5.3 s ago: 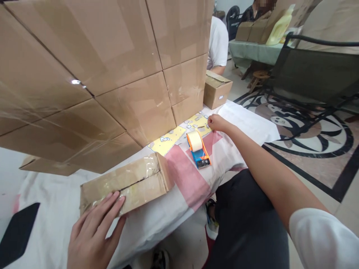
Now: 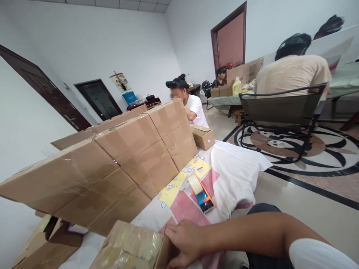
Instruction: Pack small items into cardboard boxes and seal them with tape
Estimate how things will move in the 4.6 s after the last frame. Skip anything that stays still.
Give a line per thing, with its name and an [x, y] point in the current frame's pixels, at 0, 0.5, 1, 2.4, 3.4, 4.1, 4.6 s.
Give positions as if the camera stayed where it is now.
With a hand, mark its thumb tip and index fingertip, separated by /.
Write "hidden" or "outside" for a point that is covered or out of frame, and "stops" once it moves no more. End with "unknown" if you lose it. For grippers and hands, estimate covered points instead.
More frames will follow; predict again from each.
sealed cardboard box: [134, 248] [135, 246] [163, 176] [212, 141] [195, 149] stops
cardboard box with torn flaps: hidden hidden hidden hidden [17, 256] outside [125, 260]
right hand: outside/[167, 241] outside/[168, 239] [187, 192]/[189, 175] [222, 149]/[223, 142] [28, 249]/[35, 241] [116, 227]/[117, 228] [168, 209]/[162, 213]

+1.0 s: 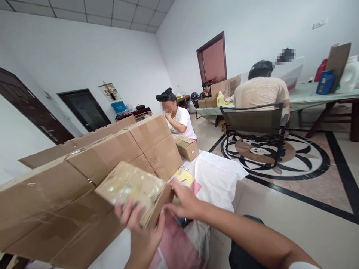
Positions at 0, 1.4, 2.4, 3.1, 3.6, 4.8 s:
sealed cardboard box: [136, 194] [193, 152] [181, 159] stops
left hand: [160, 208]/[143, 206] [197, 164]/[189, 150] outside outside outside outside
right hand: [162, 208]/[166, 190] [203, 159]/[205, 152] outside [81, 257]/[83, 259] [143, 228]/[135, 235] [138, 255]/[131, 234]

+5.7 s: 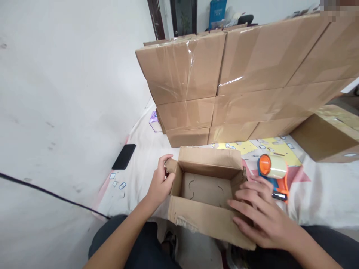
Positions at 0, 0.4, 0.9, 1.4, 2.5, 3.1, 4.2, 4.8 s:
cardboard box with torn flaps: [208, 193] [212, 183] [211, 180] [211, 180] [211, 180] [212, 174] [215, 177] [215, 178]
purple tissue pack: [155, 121] [155, 121] [155, 121] [148, 124] [170, 141] [196, 175] hidden [203, 184]
left hand: [171, 174]/[172, 158] [176, 168]/[177, 160] [157, 129]/[152, 118] [147, 123]/[144, 125] [183, 171]/[164, 149] [173, 168]/[170, 162] [173, 170]/[173, 161] [183, 169]/[184, 161]
right hand: [236, 213]/[228, 206] [257, 194]/[251, 183] [272, 194]/[270, 169] [292, 188]/[293, 165] [178, 168]/[183, 115] [205, 190]/[192, 160] unknown

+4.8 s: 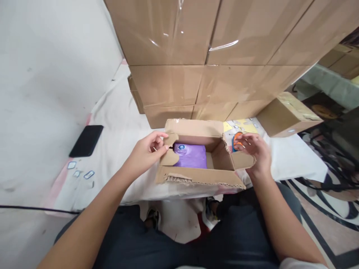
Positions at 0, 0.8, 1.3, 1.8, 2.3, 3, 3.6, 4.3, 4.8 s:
cardboard box with torn flaps: [197, 155] [196, 158] [197, 165] [192, 174] [199, 160] [197, 159] [201, 160] [203, 167] [215, 186]
orange and blue tape dispenser: [240, 142] [240, 142] [240, 142] [240, 142] [240, 142] [240, 142] [240, 142] [245, 150] [242, 153]
left hand: [168, 146]/[168, 139] [170, 148]/[166, 131] [160, 143]/[166, 139] [166, 143]/[169, 137] [166, 147]/[165, 144] [175, 161]/[167, 146] [177, 158]/[168, 142] [177, 160]/[168, 141] [176, 157]/[170, 138]
right hand: [252, 136]/[246, 137] [223, 149]/[222, 135] [229, 163]/[221, 145] [223, 200]/[227, 142] [223, 171]/[230, 137] [221, 168]/[225, 137] [237, 161]/[252, 132] [250, 145]/[259, 138] [243, 149]/[240, 146]

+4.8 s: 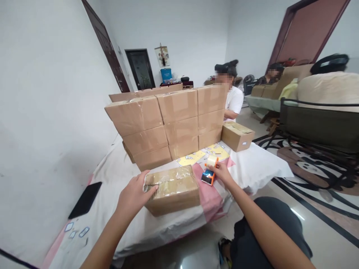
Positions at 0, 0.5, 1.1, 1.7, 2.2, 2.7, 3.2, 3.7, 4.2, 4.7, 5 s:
cardboard box with torn flaps: [171, 190] [182, 197] [172, 200] stops
orange and blue tape dispenser: [210, 170] [220, 165] [226, 165] [223, 162] [220, 199] [219, 232] [221, 208] [225, 235] [208, 215] [225, 177] [222, 162]
strip of clear tape: hidden hidden hidden hidden hidden hidden hidden [188, 162] [179, 165] [177, 178] [185, 182]
left hand: [154, 184]/[150, 172] [186, 178]/[183, 172] [227, 175]/[226, 182] [229, 205]/[229, 218] [211, 228]/[210, 229] [199, 244]/[199, 249] unknown
right hand: [208, 166]/[208, 165] [221, 162]/[216, 160] [237, 155]/[229, 166] [241, 147]/[227, 151] [238, 169]/[232, 194] [232, 189]/[229, 202] [226, 180]/[220, 183] [242, 218]/[212, 206] [210, 212]/[202, 195] [233, 162]/[226, 158] [220, 159]/[224, 153]

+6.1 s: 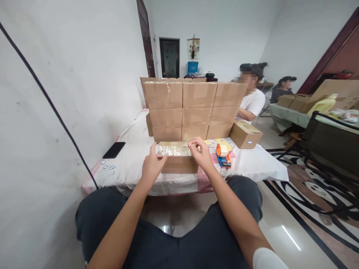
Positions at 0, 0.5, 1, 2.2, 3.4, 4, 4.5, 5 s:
cardboard box with torn flaps: [177, 158] [177, 158] [177, 158] [177, 158] [179, 147] [176, 148] [178, 149] [180, 146]
small white label sticker: hidden hidden hidden hidden [229, 142] [211, 141] [195, 154] hidden
left hand: [168, 155]/[158, 144] [165, 152]/[161, 147] [173, 156]/[168, 150] [176, 159]/[177, 152] [176, 161]/[180, 153] [170, 162]/[174, 155] [170, 162]/[172, 155] [186, 169]/[177, 148]
right hand: [188, 145]/[188, 148] [181, 148]/[182, 151] [180, 145]/[181, 148] [216, 135]/[216, 135] [230, 144]/[227, 142] [212, 140]/[212, 141] [196, 157]/[197, 156] [190, 160]/[191, 154]

